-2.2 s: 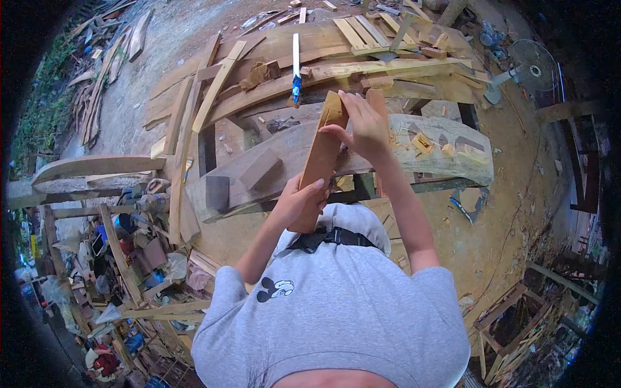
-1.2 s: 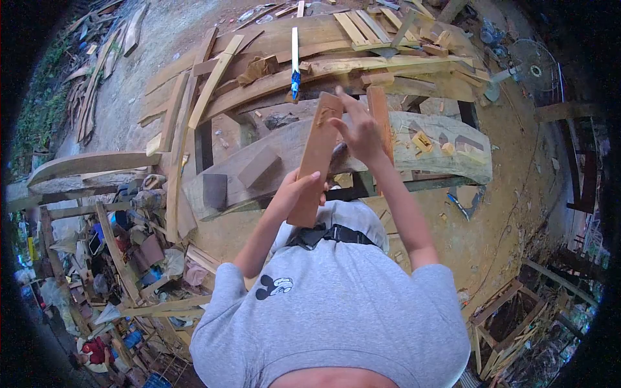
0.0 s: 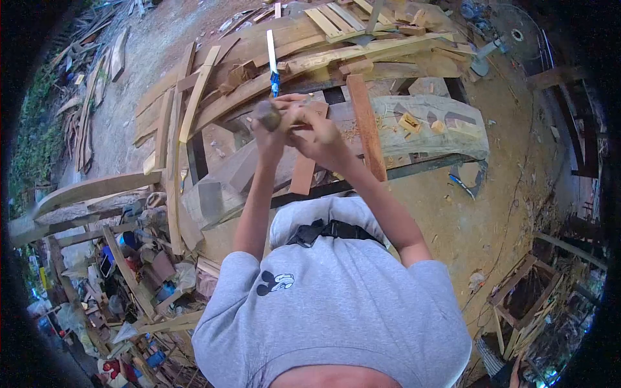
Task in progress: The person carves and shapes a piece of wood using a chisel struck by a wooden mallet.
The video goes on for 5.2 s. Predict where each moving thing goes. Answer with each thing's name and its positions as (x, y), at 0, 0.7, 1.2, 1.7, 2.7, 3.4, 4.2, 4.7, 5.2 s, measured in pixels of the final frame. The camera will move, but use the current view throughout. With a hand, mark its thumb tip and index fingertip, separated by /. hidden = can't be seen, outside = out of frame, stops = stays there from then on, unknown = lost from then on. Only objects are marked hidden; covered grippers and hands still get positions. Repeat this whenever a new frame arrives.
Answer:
wooden-handled chisel: (283, 119) (269, 114) (281, 103) (284, 101) (289, 101) (290, 99) (284, 108) stops
thick reddish wooden mallet block: (367, 126) (367, 126) (367, 126) (367, 126) (367, 126) (367, 126) (442, 30) outside outside
left hand: (293, 113)/(289, 99) (245, 94)/(255, 108) (266, 82)/(269, 98) (274, 80)/(273, 98) (280, 81)/(279, 97) (293, 82)/(289, 85) (281, 80)/(280, 91) stops
right hand: (288, 144)/(291, 120) (316, 178)/(310, 150) (318, 173)/(311, 150) (319, 171)/(311, 151) (318, 170)/(311, 152) (369, 136)/(393, 135) (408, 47)/(432, 24) (359, 30)/outside (332, 31)/outside

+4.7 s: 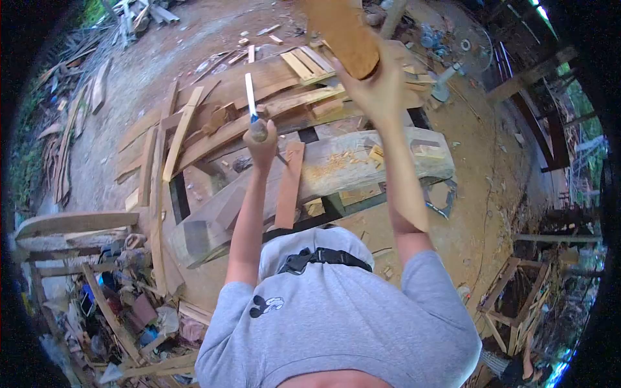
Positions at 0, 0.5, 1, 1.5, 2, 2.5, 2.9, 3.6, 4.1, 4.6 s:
wooden-handled chisel: (270, 145) (270, 145) (272, 144) (271, 143) (273, 145) (274, 143) (273, 144) (249, 148) (243, 160) (250, 152)
thick reddish wooden mallet block: (340, 24) (355, 27) (364, 42) (382, 40) (291, 84) (288, 104) (337, 135) (305, 162) stops
left hand: (270, 122)/(270, 133) (270, 122)/(268, 134) (272, 123)/(271, 134) (274, 123)/(272, 135) (275, 123)/(272, 136) (275, 120)/(274, 134) (272, 122)/(271, 131) (230, 129)/(230, 140) (215, 144)/(218, 153) (233, 132)/(235, 143)
right hand: (339, 76)/(350, 36) (319, 77)/(338, 46) (329, 85)/(357, 48) (337, 87)/(350, 56) (335, 102)/(339, 74) (346, 112)/(337, 82) (336, 164)/(349, 150) (314, 195)/(328, 175) stops

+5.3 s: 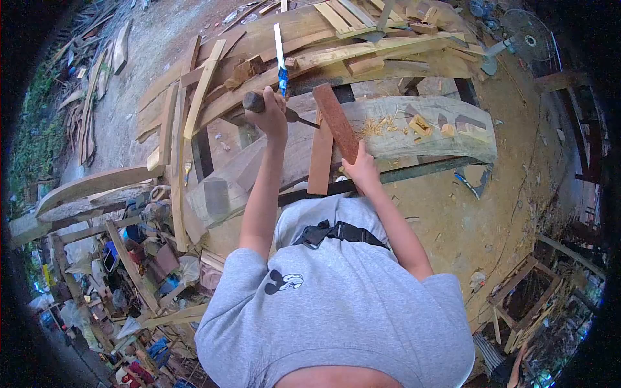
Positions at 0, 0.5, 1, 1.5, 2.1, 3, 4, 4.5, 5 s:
wooden-handled chisel: (281, 112) (282, 112) (284, 111) (288, 111) (291, 106) (292, 110) (294, 107) (303, 114) (294, 108)
thick reddish wooden mallet block: (338, 122) (338, 122) (338, 123) (337, 123) (337, 123) outside (365, 1) (313, 72) (313, 42)
left hand: (268, 87)/(268, 98) (268, 86)/(269, 97) (274, 85)/(277, 99) (281, 84)/(282, 96) (278, 80)/(282, 90) (292, 84)/(290, 97) (294, 82)/(293, 94) (299, 82)/(297, 90) (292, 81)/(293, 91)
right hand: (344, 160)/(362, 142) (345, 161)/(362, 140) (345, 161)/(363, 140) (345, 161)/(362, 140) (347, 161)/(363, 141) (368, 46)/outside (357, 47)/(358, 1) (390, 61)/(366, 32) (396, 54)/(382, 18)

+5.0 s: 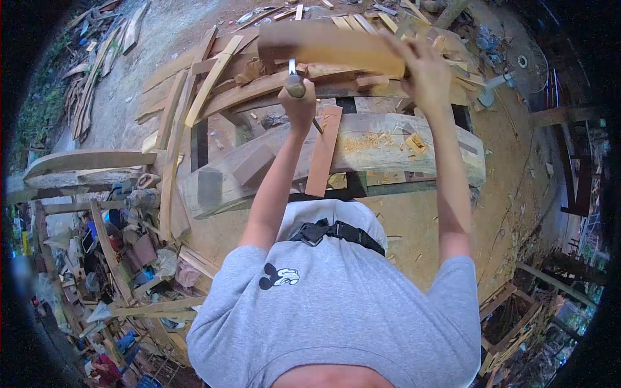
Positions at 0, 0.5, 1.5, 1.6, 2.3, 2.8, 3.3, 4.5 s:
wooden-handled chisel: (306, 108) (309, 107) (313, 109) (314, 109) (293, 102) (281, 121) (285, 109) (301, 106)
thick reddish wooden mallet block: (338, 48) (369, 25) (386, 91) (361, 114) (344, 127) stops
left hand: (308, 82)/(307, 92) (312, 83)/(311, 93) (318, 84)/(315, 95) (319, 84)/(315, 96) (282, 76)/(281, 88) (254, 101)/(254, 109) (274, 85)/(270, 95) (301, 83)/(297, 90)
right hand: (408, 71)/(403, 37) (409, 59)/(421, 29) (371, 128)/(389, 109) (358, 147)/(376, 128) (350, 165)/(365, 142) stops

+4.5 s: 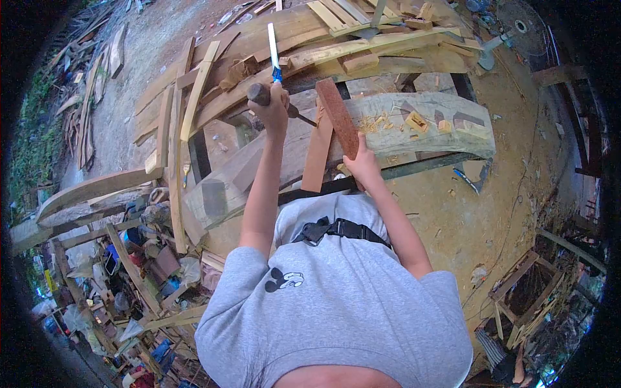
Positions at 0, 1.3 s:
left hand: (277, 83)/(275, 92) (291, 84)/(290, 94)

